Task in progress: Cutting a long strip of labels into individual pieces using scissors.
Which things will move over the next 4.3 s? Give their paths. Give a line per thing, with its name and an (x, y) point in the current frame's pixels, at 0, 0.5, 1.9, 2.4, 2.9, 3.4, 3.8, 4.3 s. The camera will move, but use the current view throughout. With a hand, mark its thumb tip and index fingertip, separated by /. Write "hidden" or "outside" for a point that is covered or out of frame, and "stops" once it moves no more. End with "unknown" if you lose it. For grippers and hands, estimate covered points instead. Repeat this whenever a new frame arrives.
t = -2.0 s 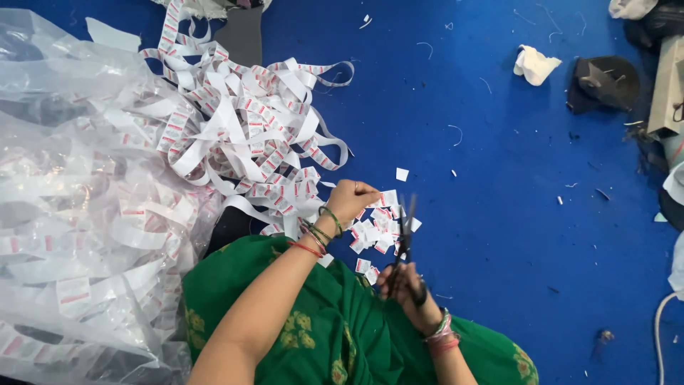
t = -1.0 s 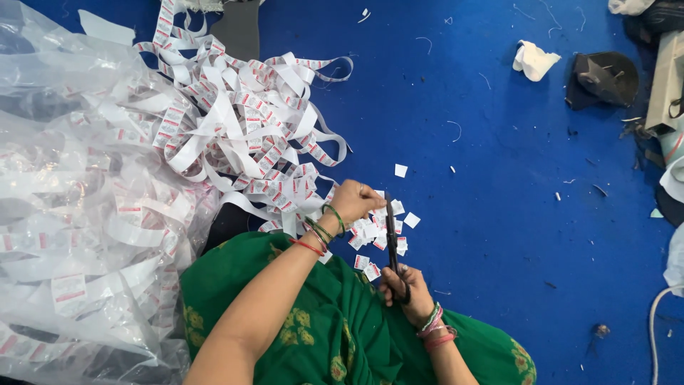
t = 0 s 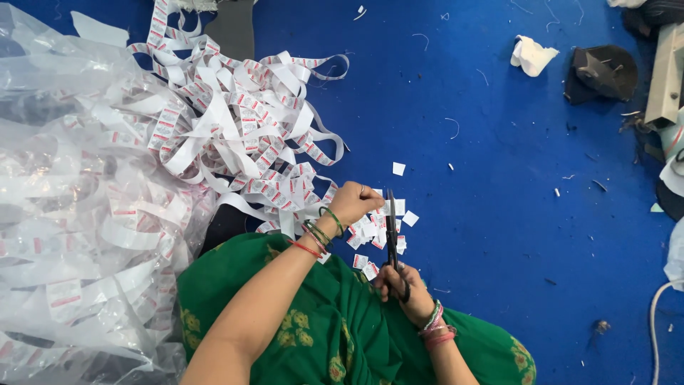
black scissors: (392, 243) (451, 236) (399, 244) (394, 242) (425, 238) (387, 243) (415, 236) (399, 242)
long white label strip with red print: (385, 206) (396, 233) (381, 198) (381, 206) (385, 207) (378, 205) (379, 255) (380, 195)
left hand: (382, 202)/(380, 201) (394, 238)/(390, 238) (376, 198)/(377, 197) (379, 206)/(380, 205) (386, 212)/(384, 211) (378, 204)/(377, 203) (390, 245)/(392, 242) (376, 197)/(378, 198)
right hand: (388, 267)/(381, 278) (428, 250)/(419, 255) (410, 256)/(384, 269) (389, 265)/(385, 275) (431, 249)/(407, 261) (382, 270)/(377, 281) (406, 256)/(397, 261) (408, 257)/(385, 269)

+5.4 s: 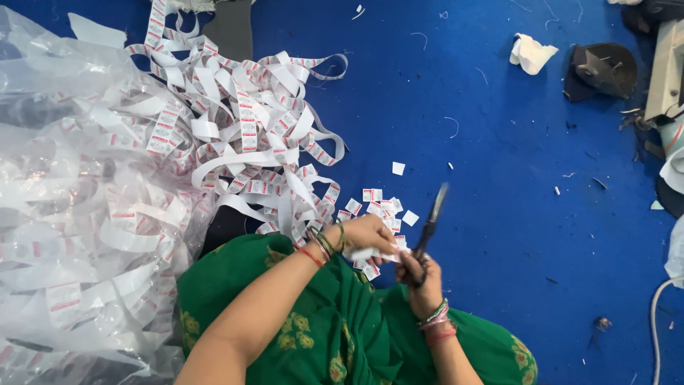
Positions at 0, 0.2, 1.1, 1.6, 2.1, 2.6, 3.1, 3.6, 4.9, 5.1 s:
black scissors: (426, 234) (438, 234) (425, 235) (389, 245) (413, 237) (387, 245) (384, 243) (432, 235) (410, 239) (387, 242)
long white label strip with red print: (385, 255) (392, 223) (382, 253) (377, 202) (385, 229) (378, 201) (379, 204) (391, 256) (377, 199) (379, 201)
left hand: (393, 238)/(395, 241) (389, 220)/(392, 220) (391, 237)/(393, 237) (374, 198)/(375, 197) (387, 226)/(388, 225) (373, 199)/(374, 198) (375, 201)/(376, 201) (393, 250)/(397, 249) (374, 198)/(376, 197) (375, 198)/(375, 199)
right hand: (411, 253)/(403, 259) (424, 249)/(410, 257) (408, 253)/(402, 258) (394, 261)/(375, 276) (404, 257)/(395, 265) (393, 261)/(375, 275) (383, 267)/(375, 278) (409, 253)/(406, 256) (416, 252)/(394, 262) (392, 258)/(374, 272)

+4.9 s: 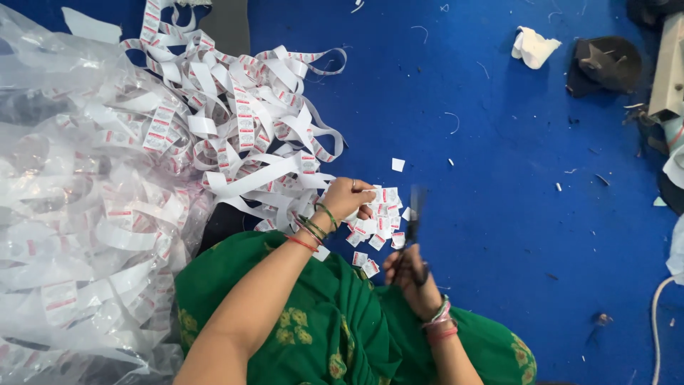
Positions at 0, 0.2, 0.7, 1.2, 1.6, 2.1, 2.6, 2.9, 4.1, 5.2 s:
black scissors: (410, 236) (387, 239) (388, 239) (438, 229) (392, 240) (404, 236) (398, 240) (387, 239) (388, 239) (393, 238)
long white label strip with red print: (377, 196) (379, 199) (380, 202) (398, 242) (381, 199) (383, 217) (380, 197) stops
left hand: (375, 195)/(376, 194) (375, 195)/(376, 196) (378, 199)/(378, 201) (393, 239)/(394, 239) (377, 197)/(378, 196) (383, 217)/(384, 217) (373, 195)/(377, 192) stops
right hand: (417, 249)/(394, 260) (392, 256)/(375, 270) (384, 260)/(376, 272) (414, 248)/(410, 252) (397, 256)/(377, 269) (392, 257)/(388, 265) (406, 253)/(383, 266) (385, 262)/(374, 274) (389, 259)/(376, 270) (399, 253)/(378, 267)

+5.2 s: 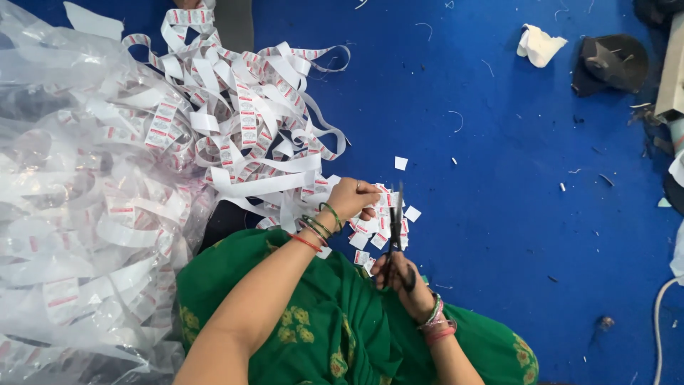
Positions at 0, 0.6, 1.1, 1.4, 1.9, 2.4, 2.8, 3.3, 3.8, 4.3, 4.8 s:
black scissors: (395, 236) (405, 234) (408, 234) (388, 236) (426, 228) (389, 237) (390, 237) (440, 228) (394, 236) (386, 239) (392, 237)
long white label strip with red print: (383, 199) (385, 213) (379, 196) (382, 198) (390, 253) (381, 198) (382, 200) (385, 209) (380, 190) (381, 193) (382, 201)
left hand: (378, 195)/(380, 194) (385, 210)/(387, 211) (377, 192)/(379, 191) (380, 195)/(380, 196) (393, 243)/(394, 245) (377, 194)/(378, 193) (378, 197)/(382, 196) (384, 208)/(387, 206) (375, 188)/(377, 187) (377, 190)/(377, 190) (383, 201)/(382, 200)
right hand: (401, 251)/(380, 265) (394, 255)/(390, 263) (413, 246)/(390, 258) (386, 258)/(377, 271) (406, 249)/(404, 256) (394, 255)/(376, 268) (384, 260)/(382, 272) (430, 242)/(414, 249) (396, 254)/(376, 265) (387, 261)/(372, 267) (384, 259)/(382, 270)

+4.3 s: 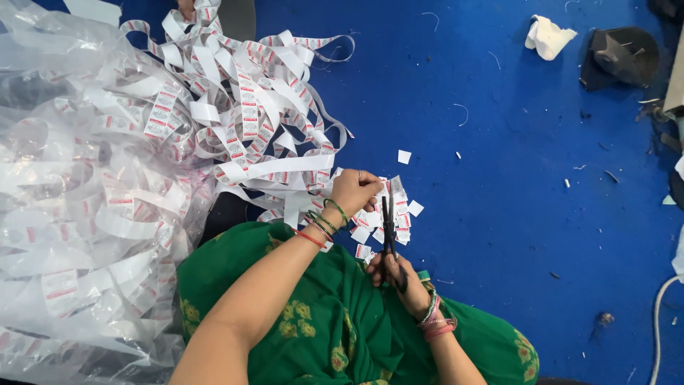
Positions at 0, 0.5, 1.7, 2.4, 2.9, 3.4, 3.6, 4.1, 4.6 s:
black scissors: (389, 234) (395, 232) (393, 230) (393, 233) (393, 232) (426, 224) (394, 230) (394, 230) (429, 222)
right hand: (391, 256)/(375, 261) (387, 254)/(385, 265) (387, 255)/(384, 266) (399, 250)/(378, 262) (388, 256)/(385, 263) (425, 238)/(406, 247) (399, 249)/(380, 258) (388, 255)/(385, 265) (423, 238)/(406, 248)

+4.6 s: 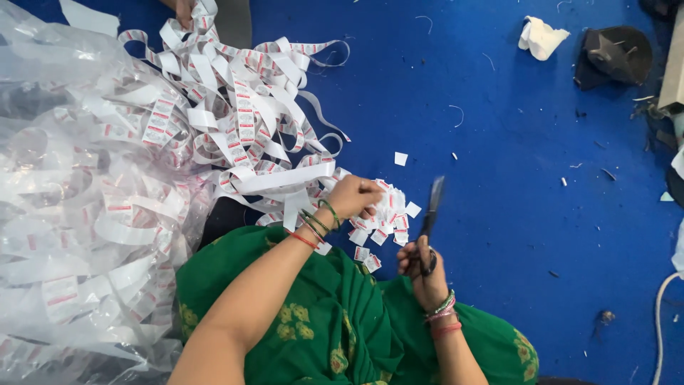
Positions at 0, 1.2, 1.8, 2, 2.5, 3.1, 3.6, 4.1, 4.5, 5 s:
black scissors: (427, 225) (408, 233) (389, 236) (391, 237) (426, 230) (395, 236) (416, 232) (389, 236) (442, 227) (388, 236)
long white label strip with red print: (383, 199) (381, 194) (383, 196) (383, 197) (378, 199) (383, 198) (376, 193) (380, 196) (399, 230) (380, 195)
left hand: (382, 197)/(384, 196) (377, 191)/(378, 190) (380, 193)/(380, 195) (381, 195)/(381, 197) (378, 200)/(380, 198) (381, 198)/(381, 198) (375, 193)/(379, 188) (377, 193)/(378, 192) (395, 227)/(395, 226) (378, 191)/(377, 191)
right hand: (422, 240)/(405, 251) (416, 244)/(392, 257) (389, 257)/(377, 267) (386, 260)/(383, 269) (424, 242)/(404, 254) (388, 260)/(385, 269) (421, 243)/(399, 254) (383, 261)/(381, 271) (419, 246)/(413, 248) (388, 258)/(375, 269)

